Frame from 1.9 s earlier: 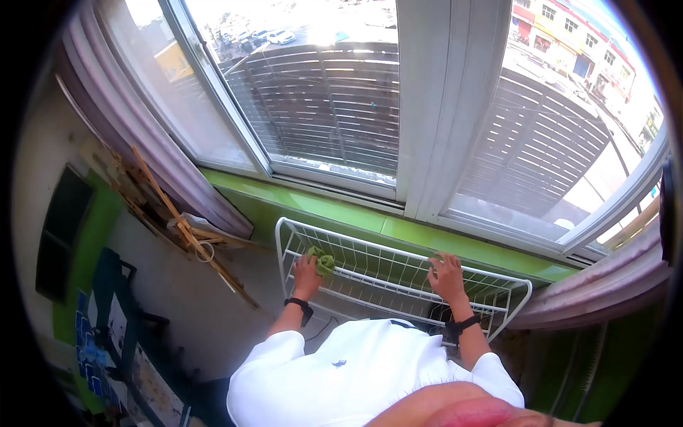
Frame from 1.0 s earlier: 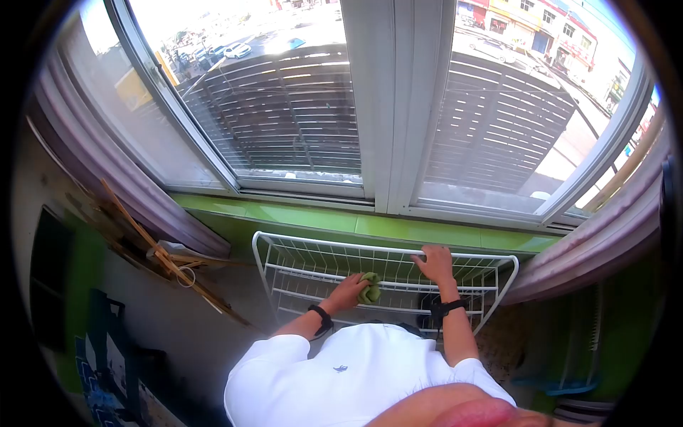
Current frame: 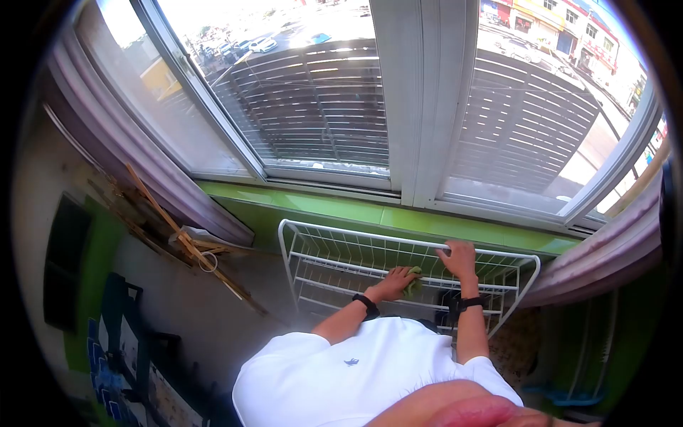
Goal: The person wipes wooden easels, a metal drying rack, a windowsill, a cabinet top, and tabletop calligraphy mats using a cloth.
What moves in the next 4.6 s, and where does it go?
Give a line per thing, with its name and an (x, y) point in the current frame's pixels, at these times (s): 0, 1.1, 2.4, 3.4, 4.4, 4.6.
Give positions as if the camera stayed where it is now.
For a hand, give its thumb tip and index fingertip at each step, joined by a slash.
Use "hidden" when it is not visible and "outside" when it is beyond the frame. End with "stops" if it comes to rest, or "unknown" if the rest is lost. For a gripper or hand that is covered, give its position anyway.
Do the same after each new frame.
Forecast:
green cleaning cloth: (412, 282) (431, 286) (466, 407) outside hidden hidden
left hand: (403, 289)/(419, 275) (431, 295)/(442, 263) (460, 408)/(470, 398) outside unknown
right hand: (438, 252)/(448, 250) (425, 298)/(443, 264) (467, 418)/(476, 404) unknown

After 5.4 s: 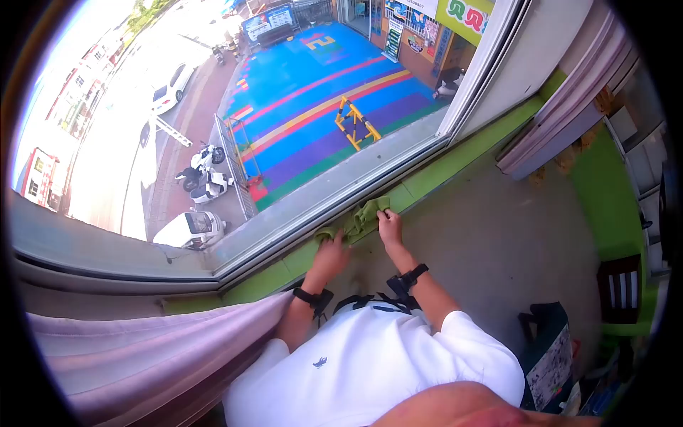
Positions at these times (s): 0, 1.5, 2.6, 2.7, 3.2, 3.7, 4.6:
green cleaning cloth: (360, 221) (463, 157) (357, 233) (364, 226) (454, 162) (481, 142) (482, 143)
left hand: (351, 249)/(337, 229) (464, 178)/(466, 161) (375, 242)/(359, 234) (382, 234)/(368, 226) (464, 181)/(450, 162) (467, 166)/(465, 152) (442, 194)/(444, 167)
right hand: (378, 213)/(378, 218) (476, 168)/(474, 159) (377, 234)/(375, 229) (385, 228)/(382, 222) (462, 173)/(460, 167) (494, 143)/(488, 135) (489, 150)/(485, 145)

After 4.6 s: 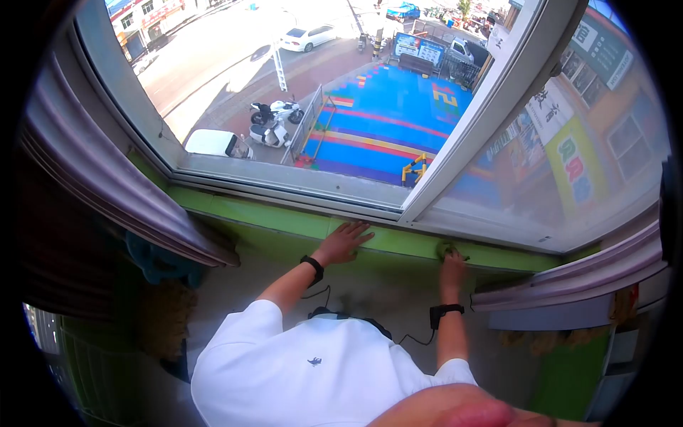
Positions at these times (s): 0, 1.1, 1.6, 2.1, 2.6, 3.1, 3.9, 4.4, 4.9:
green cleaning cloth: (447, 251) (376, 243) (478, 255) (474, 257) (516, 264) (548, 258) (542, 264) (556, 269) (559, 271)
left hand: (354, 254)/(373, 233) (351, 254)/(369, 234) (360, 258)/(376, 236) (419, 270)/(426, 250) (480, 272)/(486, 258) (505, 273)/(516, 258) (499, 278)/(512, 256) (505, 274)/(519, 260) (529, 267)/(533, 260)
right hand: (448, 263)/(449, 255) (378, 259)/(373, 249) (479, 264)/(480, 255) (472, 268)/(470, 261) (516, 273)/(514, 268) (547, 265)/(545, 260) (541, 274)/(541, 266) (552, 277)/(553, 271) (556, 279)/(557, 273)

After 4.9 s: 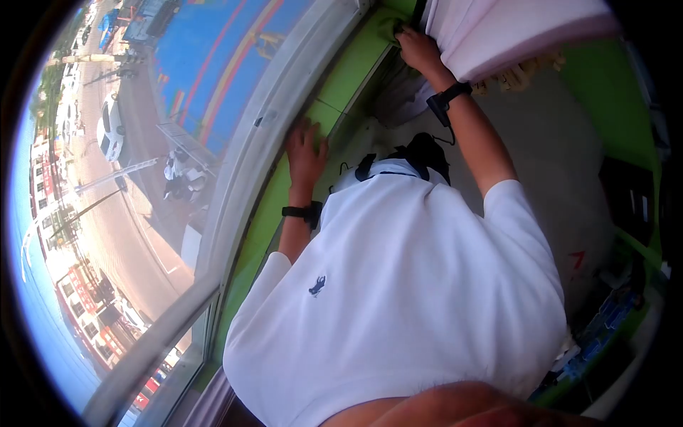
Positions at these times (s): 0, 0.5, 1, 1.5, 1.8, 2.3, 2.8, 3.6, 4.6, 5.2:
green cleaning cloth: (395, 30) (352, 95) (355, 62) (372, 57) (344, 100) (507, 121) (546, 89) (577, 26) (553, 26) (552, 26)
left hand: (322, 137)/(314, 122) (322, 138)/(315, 124) (371, 103)/(363, 74) (369, 86)/(373, 68) (350, 125)/(352, 114) (515, 144)/(526, 132) (534, 95)/(522, 87) (573, 20)/(565, 20) outside/(525, 9) (546, 25)/(542, 18)
right hand: (405, 46)/(396, 36) (374, 105)/(366, 101) (362, 76)/(359, 59) (390, 76)/(384, 65) (364, 116)/(360, 111) (495, 114)/(487, 113) (561, 90)/(556, 82) (586, 22)/(582, 19) (573, 34)/(576, 39) (566, 35)/(562, 29)

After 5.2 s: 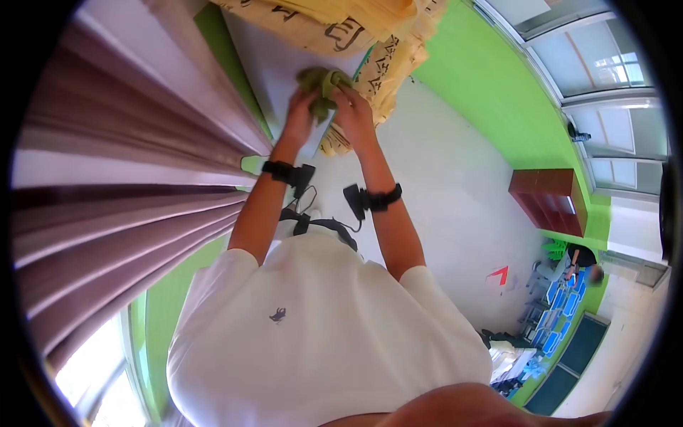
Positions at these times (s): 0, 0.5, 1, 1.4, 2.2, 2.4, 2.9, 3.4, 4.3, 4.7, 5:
green cleaning cloth: (323, 88) (263, 49) (313, 120) (270, 68) (320, 96) (323, 197) (347, 372) (383, 373) (377, 409) (390, 416) (414, 384)
left hand: (317, 90)/(319, 79) (267, 50)/(251, 42) (315, 113)/(313, 110) (272, 60)/(269, 59) (313, 100)/(310, 89) (325, 196)/(328, 190) (353, 379)/(353, 371) (358, 366)/(361, 361) (379, 409)/(378, 405) (388, 418)/(394, 415) (406, 387)/(413, 386)
right hand: (336, 94)/(339, 84) (357, 75)/(367, 66) (356, 68)/(377, 67) (358, 74)/(372, 69) (333, 151)/(350, 146) (339, 246)/(349, 237) (345, 376)/(348, 375) (384, 387)/(380, 384) (368, 411)/(372, 409) (382, 414)/(385, 412) (381, 411)/(386, 408)

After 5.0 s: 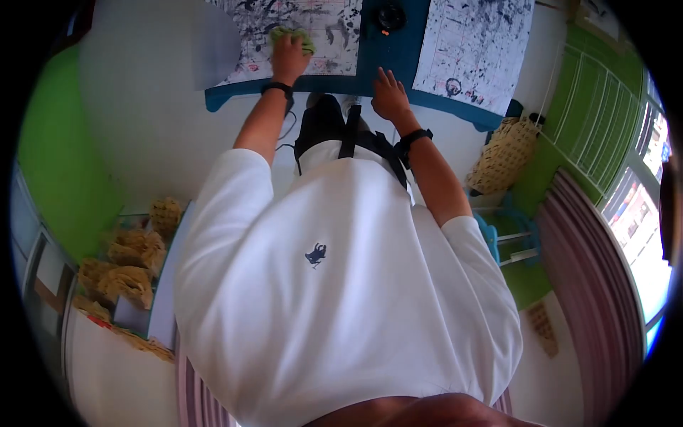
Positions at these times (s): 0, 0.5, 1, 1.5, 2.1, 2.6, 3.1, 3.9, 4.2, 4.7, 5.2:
green cleaning cloth: (291, 41) (297, 43) (303, 43) (420, 84) (443, 71) (434, 71) (488, 97) (470, 93) (477, 100) (463, 49) (385, 88)
left hand: (307, 53)/(301, 37) (320, 60)/(309, 53) (304, 42)/(296, 28) (422, 85)/(410, 70) (420, 77)/(416, 63) (409, 77)/(406, 72) (421, 70)/(420, 61) (418, 60)/(405, 56) (416, 62)/(406, 61) (417, 76)/(423, 59) (379, 129)/(370, 122)
right hand: (378, 98)/(375, 80) (366, 84)/(364, 68) (324, 60)/(319, 35) (424, 98)/(426, 78) (436, 79)/(448, 65) (431, 78)/(438, 64) (490, 106)/(491, 93) (471, 94)/(471, 84) (477, 96)/(481, 93) (460, 57)/(465, 43) (397, 100)/(385, 92)

